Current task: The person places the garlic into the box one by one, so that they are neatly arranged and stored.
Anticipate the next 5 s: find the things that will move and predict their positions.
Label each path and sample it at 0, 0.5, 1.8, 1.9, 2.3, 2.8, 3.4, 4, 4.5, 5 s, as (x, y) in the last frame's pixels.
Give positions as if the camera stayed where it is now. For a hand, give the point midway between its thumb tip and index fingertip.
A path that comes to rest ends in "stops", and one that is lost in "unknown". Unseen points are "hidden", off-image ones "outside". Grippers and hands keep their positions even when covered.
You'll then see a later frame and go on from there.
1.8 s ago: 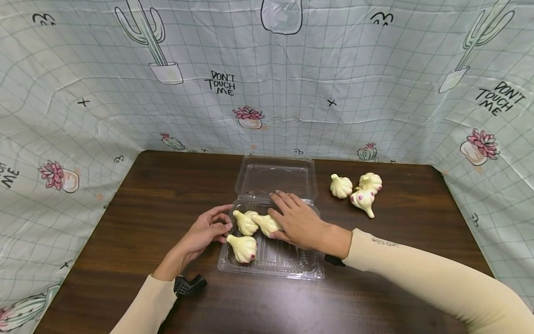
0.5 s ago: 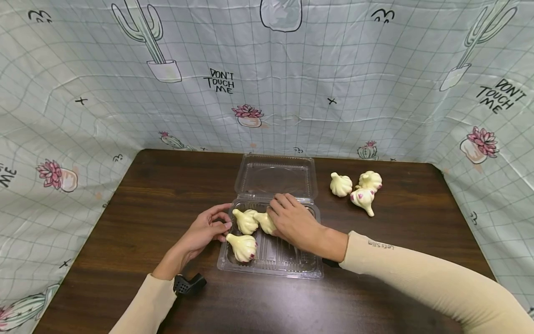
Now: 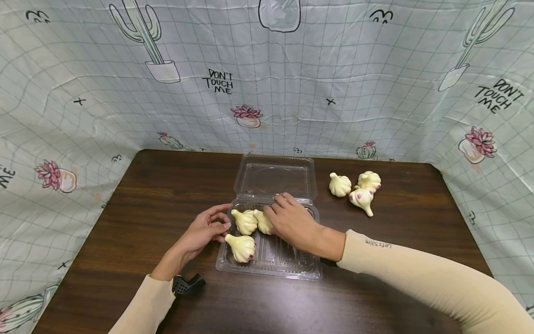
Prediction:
garlic bulb: (340, 186) (340, 186) (340, 186) (340, 186) (340, 186) (340, 186) (338, 184) (345, 181) (324, 202) (304, 219)
right hand: (270, 220) (272, 219) (353, 191) (352, 189) (345, 184) (341, 184) (340, 183) (345, 180) (325, 201) (306, 219)

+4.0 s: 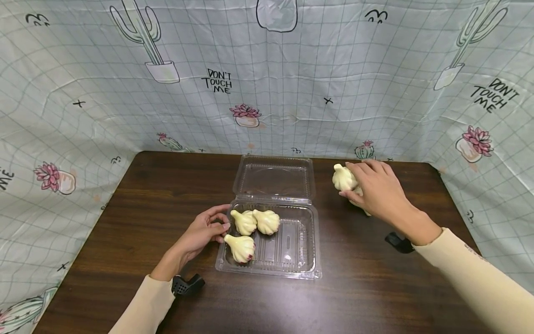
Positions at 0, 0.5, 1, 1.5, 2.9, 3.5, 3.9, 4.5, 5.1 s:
garlic bulb: (344, 179) (324, 200) (303, 218) (280, 238) (264, 251) stops
right hand: (344, 179) (325, 200) (306, 218) (283, 237) (268, 249) (270, 249) (272, 248) (293, 225) (347, 201)

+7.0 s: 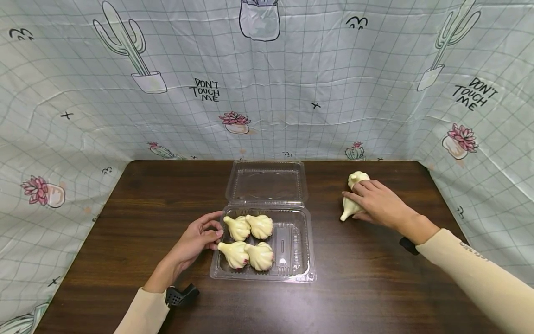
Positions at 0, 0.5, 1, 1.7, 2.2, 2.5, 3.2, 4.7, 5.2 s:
garlic bulb with purple spots: (351, 206) (352, 207) (348, 201) (329, 207) (307, 213) (296, 220) (286, 230) stops
right hand: (349, 205) (354, 205) (349, 200) (328, 204) (310, 212) (298, 219) (288, 227) stops

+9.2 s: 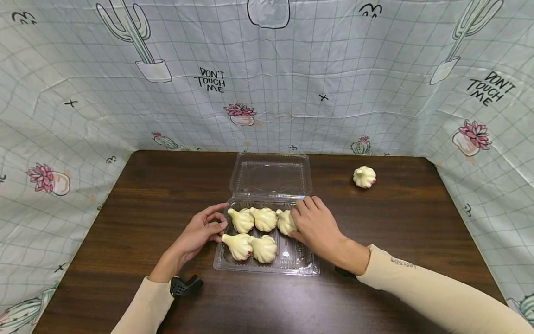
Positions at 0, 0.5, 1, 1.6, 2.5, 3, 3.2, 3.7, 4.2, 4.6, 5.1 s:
garlic bulb: (364, 177) (364, 177) (364, 177) (364, 177) (362, 177) (362, 178) (363, 178) (358, 181) (341, 191) (323, 205) (298, 233)
right hand: (296, 225) (296, 225) (305, 211) (348, 181) (365, 176) (363, 176) (363, 176) (359, 181) (342, 191) (324, 204) (300, 233)

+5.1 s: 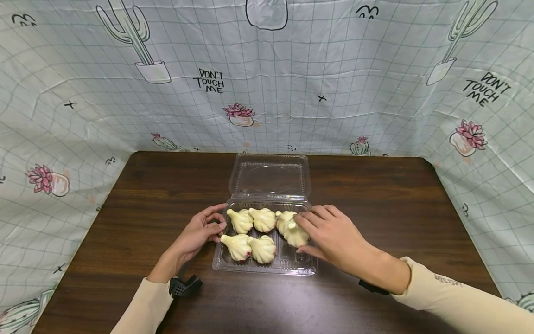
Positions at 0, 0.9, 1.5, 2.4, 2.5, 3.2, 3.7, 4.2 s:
garlic bulb: (296, 233) (288, 249) (289, 249) (290, 253) stops
right hand: (298, 233) (290, 247) (292, 248) (295, 247) (296, 248) (297, 249) (301, 240) (318, 210)

